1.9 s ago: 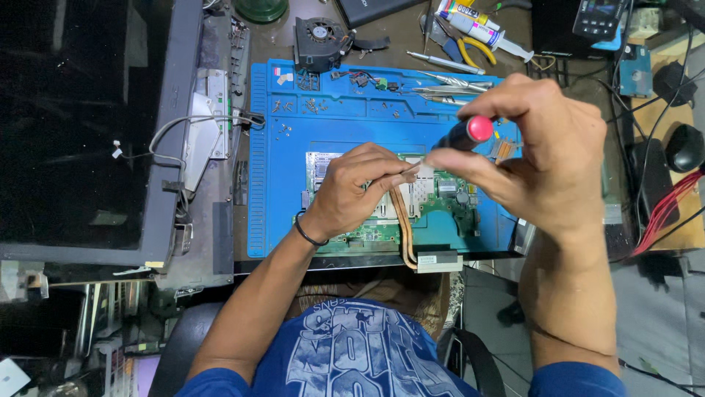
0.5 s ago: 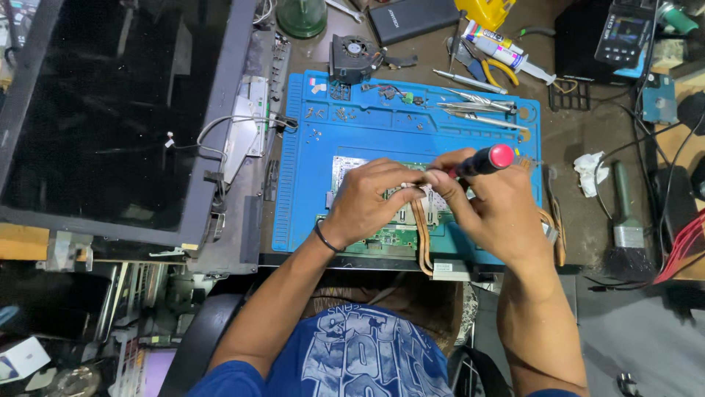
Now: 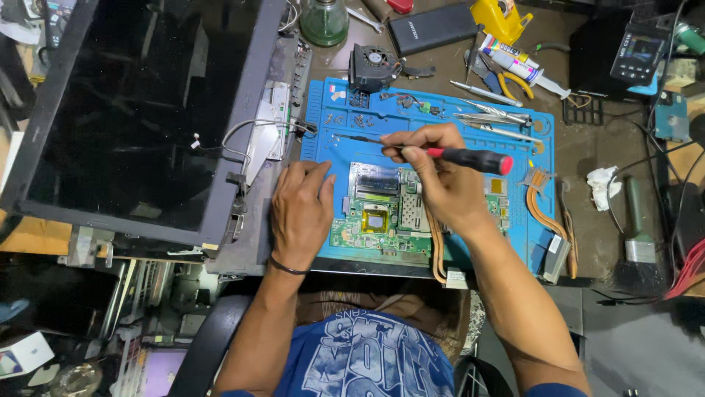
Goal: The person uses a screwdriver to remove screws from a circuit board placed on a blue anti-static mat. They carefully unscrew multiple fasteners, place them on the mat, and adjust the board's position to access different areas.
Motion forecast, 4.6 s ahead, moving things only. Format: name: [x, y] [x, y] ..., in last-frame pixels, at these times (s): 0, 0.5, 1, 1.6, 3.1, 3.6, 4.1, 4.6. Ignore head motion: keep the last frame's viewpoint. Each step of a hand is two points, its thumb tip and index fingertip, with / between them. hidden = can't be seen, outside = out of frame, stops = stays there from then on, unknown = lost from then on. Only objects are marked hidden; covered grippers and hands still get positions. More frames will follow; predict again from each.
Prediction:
red and black screwdriver: [435, 153] [409, 147] [415, 146] [420, 145] [554, 207] [552, 208] [537, 205] [518, 198]
left hand: [331, 177]/[329, 166] [329, 180]/[328, 172] [337, 183]/[335, 179] [339, 185]/[337, 181] [400, 179]/[391, 185] [404, 187]/[393, 188] [378, 183]/[370, 189] [377, 194]/[363, 207]
right hand: [404, 147]/[409, 144] [382, 143]/[385, 143] [387, 141]/[391, 140] [393, 138]/[396, 138] [554, 201]/[550, 198] [549, 204]/[547, 200] [523, 201]/[524, 197] [474, 197]/[491, 187]

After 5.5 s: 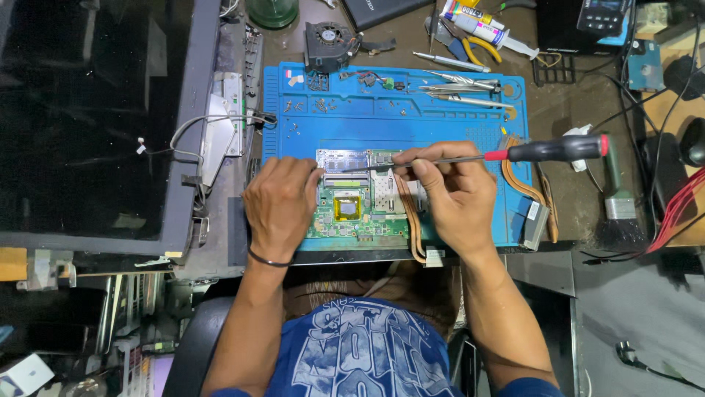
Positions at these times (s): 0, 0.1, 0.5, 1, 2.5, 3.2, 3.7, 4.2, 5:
red and black screwdriver: [483, 157] [479, 155] [441, 140] [408, 123] [397, 119] [497, 147] [522, 173] [536, 224] [572, 226]
left hand: [320, 168]/[316, 172] [311, 152]/[310, 153] [307, 136]/[307, 129] [289, 167]/[294, 155] [293, 167]/[288, 155] [363, 183]/[363, 175] [369, 189]/[366, 186] [383, 204]/[382, 204] [390, 213]/[388, 213]
right hand: [419, 159]/[421, 156] [419, 157]/[418, 154] [393, 140]/[384, 140] [358, 124]/[350, 124] [353, 125]/[343, 123] [464, 149]/[457, 149] [477, 174]/[473, 172] [465, 213]/[462, 211] [506, 206]/[508, 203]

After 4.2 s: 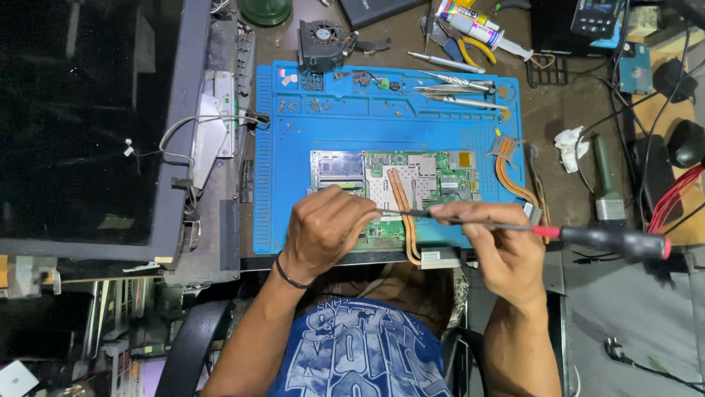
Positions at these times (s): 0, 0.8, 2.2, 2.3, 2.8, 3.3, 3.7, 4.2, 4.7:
red and black screwdriver: [534, 229] [568, 230] [540, 223] [539, 224] stops
right hand: [463, 218]/[460, 216] [503, 209]/[505, 206] [480, 203]/[481, 203] stops

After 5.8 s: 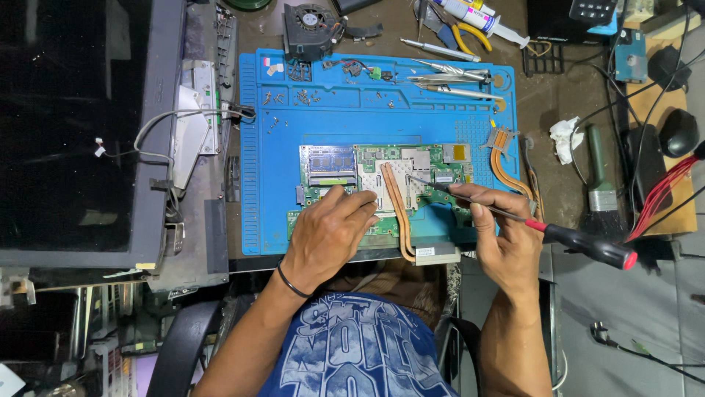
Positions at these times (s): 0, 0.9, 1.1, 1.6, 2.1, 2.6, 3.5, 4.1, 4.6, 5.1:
red and black screwdriver: [532, 223] [517, 179] [519, 185] [512, 192] [511, 192] [497, 153] [494, 148] [491, 155] [508, 161] [504, 151]
left hand: [372, 213]/[373, 212] [399, 182]/[401, 180] [398, 186]/[404, 181] [393, 189]/[404, 182] [392, 193]/[403, 184] [399, 174]/[409, 161] [447, 181]/[446, 162] [450, 183]/[456, 150] [446, 174]/[458, 172] [455, 168]/[449, 169]
right hand: [473, 203]/[473, 204] [460, 175]/[461, 171] [460, 178]/[461, 174] [452, 182]/[453, 179] [452, 182]/[453, 180] [437, 167]/[446, 167] [440, 163]/[450, 165] [452, 165]/[458, 151] [542, 169]/[539, 122] [542, 152]/[532, 101]

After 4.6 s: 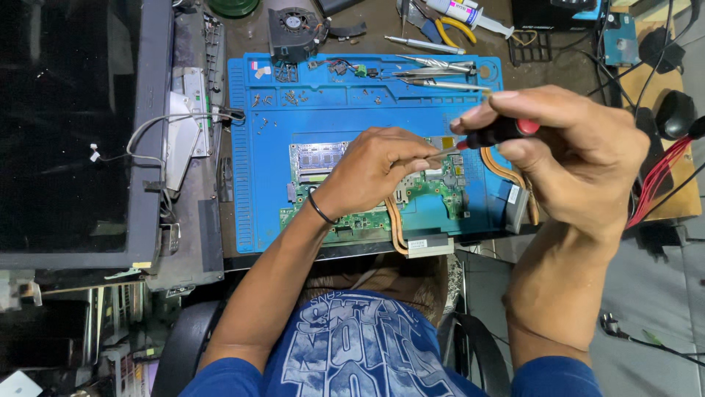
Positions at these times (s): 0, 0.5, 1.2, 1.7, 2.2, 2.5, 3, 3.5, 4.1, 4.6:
red and black screwdriver: [471, 140] [465, 130] [456, 120] [462, 132] [602, 149] [544, 204] [542, 208] [565, 221] [507, 248] [408, 250]
green laptop motherboard with attached heat pipe: [374, 189] [374, 189] [374, 189] [374, 189] [374, 189] [374, 189] [379, 189] [377, 196] [400, 179] [398, 178]
curved copper heatsink with small mounting bracket: [501, 172] [501, 172] [501, 172] [501, 172] [501, 172] [500, 171] [505, 174] [541, 182] [465, 209] [348, 222]
left hand: [427, 162]/[439, 160] [432, 155]/[428, 156] [424, 151]/[427, 150] [390, 169]/[394, 150] [282, 190]/[285, 175] [311, 240]/[292, 200] [314, 246]/[304, 208] [316, 248]/[293, 231] [341, 226]/[310, 218] [346, 234]/[344, 224]
right hand: [503, 145]/[498, 100] [499, 128]/[487, 78] [464, 117]/[473, 73] [442, 134]/[437, 109] [574, 143]/[584, 142] [508, 189]/[537, 177] [525, 199]/[537, 194] [545, 213]/[553, 206] [485, 248]/[486, 231] [383, 251]/[397, 229]

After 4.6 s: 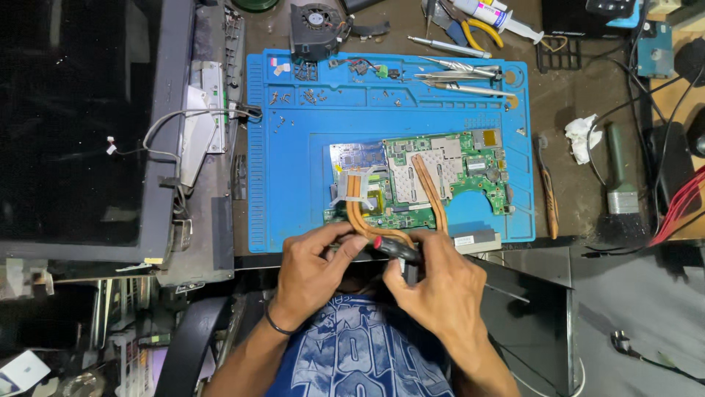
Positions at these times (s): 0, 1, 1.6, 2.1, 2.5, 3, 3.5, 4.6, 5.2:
red and black screwdriver: [424, 259] [380, 315] [392, 283] [391, 276] stops
curved copper heatsink with small mounting bracket: [363, 228] [346, 241] [333, 234] [335, 232] [335, 230] [334, 231] [325, 226] [316, 232] [338, 236]
left hand: [362, 241]/[360, 230] [340, 238]/[342, 234] [351, 255]/[339, 206] [342, 259]/[345, 206] [341, 254]/[347, 205] [339, 252]/[346, 204] [333, 254]/[332, 198] [297, 236]/[333, 204] [339, 255]/[348, 210]
right hand: [397, 259]/[413, 237] [352, 323]/[360, 305] [378, 287]/[379, 280] [375, 284]/[376, 272] [375, 284]/[379, 277] [376, 284]/[378, 273] [375, 283]/[377, 273] [372, 286]/[372, 267] [374, 283]/[369, 260]

